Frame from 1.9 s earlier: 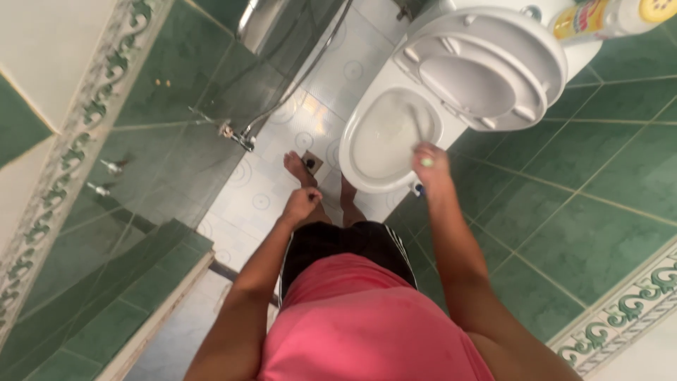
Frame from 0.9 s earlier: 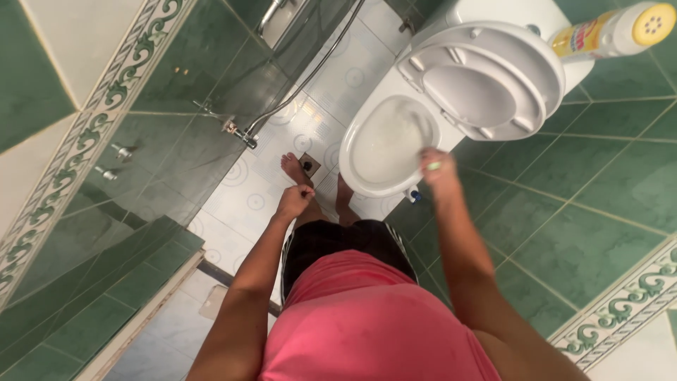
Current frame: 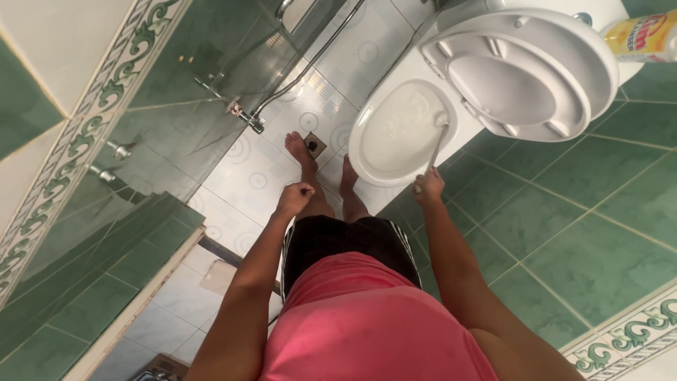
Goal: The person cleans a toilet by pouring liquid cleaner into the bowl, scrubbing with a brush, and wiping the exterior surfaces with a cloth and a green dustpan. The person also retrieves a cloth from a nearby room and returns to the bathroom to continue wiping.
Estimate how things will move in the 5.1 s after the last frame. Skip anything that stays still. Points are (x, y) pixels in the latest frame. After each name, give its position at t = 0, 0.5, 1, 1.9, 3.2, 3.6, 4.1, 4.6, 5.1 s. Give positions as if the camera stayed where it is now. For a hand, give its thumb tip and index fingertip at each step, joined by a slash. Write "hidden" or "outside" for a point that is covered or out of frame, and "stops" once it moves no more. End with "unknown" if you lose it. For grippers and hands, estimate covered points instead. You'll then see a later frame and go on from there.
long-handled toilet brush: (436, 151) (430, 153) (417, 167) (437, 159) (418, 144) (431, 125) (426, 132) (425, 126) (410, 135)
left hand: (313, 191)/(312, 190) (327, 191)/(327, 189) (331, 193)/(331, 191) (333, 195)/(332, 192) (346, 197)/(345, 193) (347, 195)/(345, 192) (338, 179)/(336, 177) (328, 179)/(327, 178) (332, 185)/(330, 183)
right hand: (429, 166)/(432, 162) (421, 181)/(427, 170) (434, 193)/(433, 181) (445, 186)/(444, 176) (411, 162)/(410, 159) (426, 133)/(424, 134) (418, 148)/(422, 147) (421, 143)/(418, 146) (396, 157)/(407, 148)

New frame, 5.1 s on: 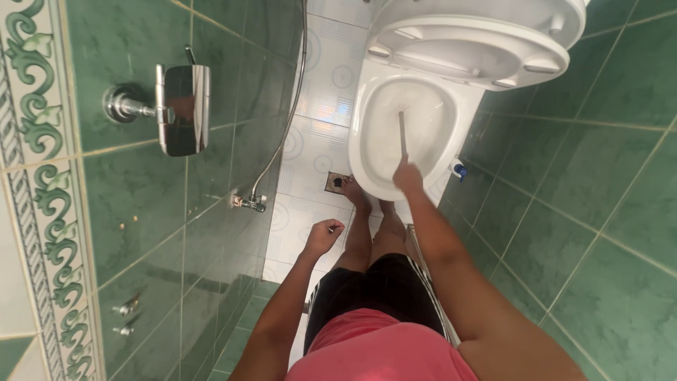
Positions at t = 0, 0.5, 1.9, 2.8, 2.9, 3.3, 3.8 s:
long-handled toilet brush: (403, 138) (397, 148) (377, 169) (374, 188) (379, 158) (380, 154) (351, 185)
left hand: (343, 228)/(342, 226) (340, 230)/(340, 228) (333, 231)/(331, 229) (331, 228)/(329, 227) (332, 228)/(331, 226) (362, 203)/(368, 203) (384, 215)/(363, 198)
right hand: (400, 167)/(409, 151) (393, 187)/(401, 173) (378, 203)/(382, 197) (379, 206)/(382, 194) (384, 204)/(385, 198) (378, 213)/(386, 191) (360, 213)/(365, 198)

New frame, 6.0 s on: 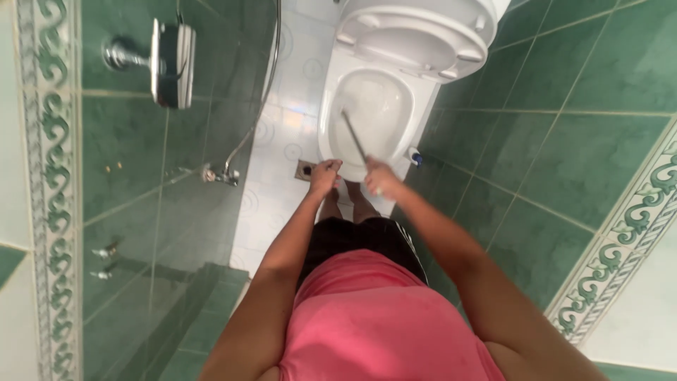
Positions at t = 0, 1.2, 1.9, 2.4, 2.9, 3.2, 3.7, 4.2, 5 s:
long-handled toilet brush: (357, 140) (418, 174) (367, 142) (352, 160) (370, 117) (358, 108) (369, 110) (388, 131) (404, 154)
left hand: (340, 161)/(340, 162) (327, 175)/(329, 178) (320, 193)/(320, 194) (318, 196)/(320, 197) (318, 199)/(319, 200) (320, 196)/(321, 198) (318, 190)/(319, 193) stops
right hand: (370, 165)/(364, 160) (424, 188)/(419, 171) (365, 182)/(368, 181) (359, 184)/(363, 165) (364, 154)/(365, 149) (362, 133)/(360, 128) (375, 127)/(373, 133) (396, 167)/(395, 160) (425, 164)/(416, 151)

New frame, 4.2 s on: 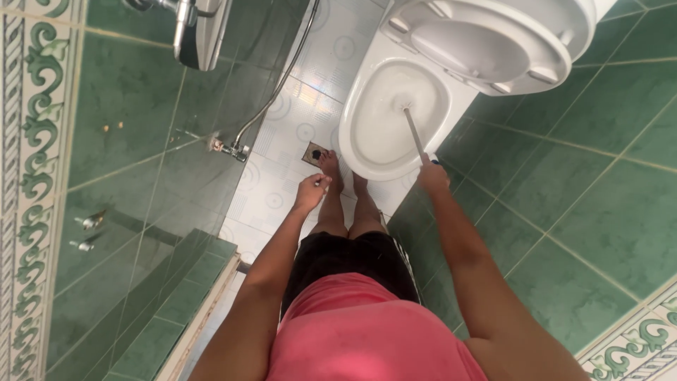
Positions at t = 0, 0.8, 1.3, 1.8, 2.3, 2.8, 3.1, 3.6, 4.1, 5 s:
long-handled toilet brush: (415, 134) (425, 163) (387, 156) (394, 133) (375, 140) (376, 166) (378, 163) (428, 178) (433, 186) (464, 190)
left hand: (330, 180)/(330, 182) (330, 181)/(330, 183) (334, 187)/(334, 188) (334, 189)/(333, 189) (334, 189)/(333, 190) (329, 188)/(327, 189) (328, 185)/(326, 187) (334, 179)/(332, 178) (372, 176)/(370, 177) (408, 168)/(405, 168)
right hand: (414, 174)/(415, 167) (447, 178)/(440, 162) (400, 187)/(399, 181) (384, 174)/(387, 172) (371, 169)/(373, 166) (370, 186)/(375, 175) (373, 187)/(377, 174) (417, 209)/(426, 192) (422, 219)/(429, 199) (449, 238)/(460, 221)

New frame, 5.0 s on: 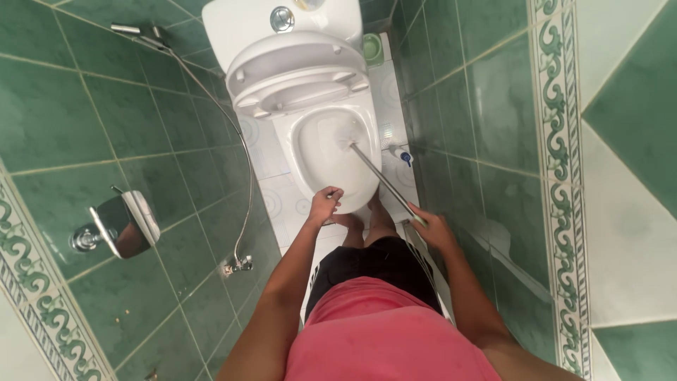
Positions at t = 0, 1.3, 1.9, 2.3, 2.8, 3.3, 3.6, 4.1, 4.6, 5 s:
long-handled toilet brush: (383, 179) (380, 61) (379, 29) stops
white toilet seat: (301, 92) (310, 133) (316, 139) (318, 144) (320, 163) hidden hidden hidden hidden hidden
white toilet lid: (297, 64) (297, 64) (297, 64) (298, 76) (327, 147) (334, 157) (335, 155) (323, 152) stops
left hand: (341, 192)/(342, 193) (348, 179)/(349, 181) (331, 189)/(331, 186) (279, 191)/(285, 185) (276, 205)/(280, 198) (326, 217)/(313, 200) (333, 212)/(321, 196) (316, 164)/(302, 150) (301, 146)/(287, 135) (292, 156)/(280, 148)
right hand: (411, 220)/(409, 200) (391, 90)/(391, 92) (393, 8)/(392, 5) (366, 51)/(354, 56) (372, 143)/(385, 129) (375, 179)/(368, 166) (371, 185)/(366, 168) (302, 76)/(289, 62) (284, 45)/(283, 34) (283, 55)/(277, 35)

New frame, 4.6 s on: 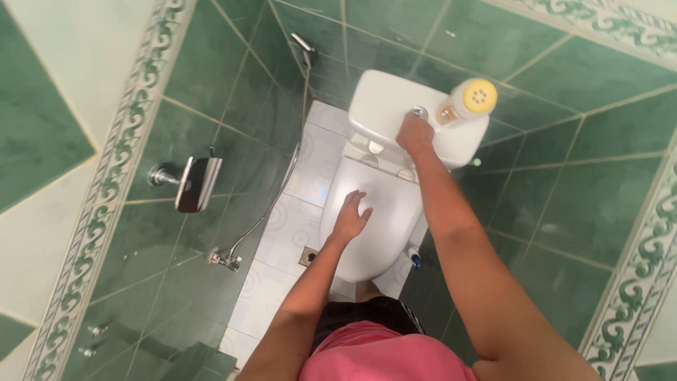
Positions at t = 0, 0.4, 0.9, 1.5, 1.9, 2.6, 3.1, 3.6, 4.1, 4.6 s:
left hand: (370, 210)/(364, 193) (358, 212)/(351, 199) (312, 265)/(310, 258) outside outside outside outside outside outside outside
right hand: (407, 130)/(411, 122) (403, 136)/(408, 120) (319, 238)/(314, 226) outside outside outside outside outside outside outside

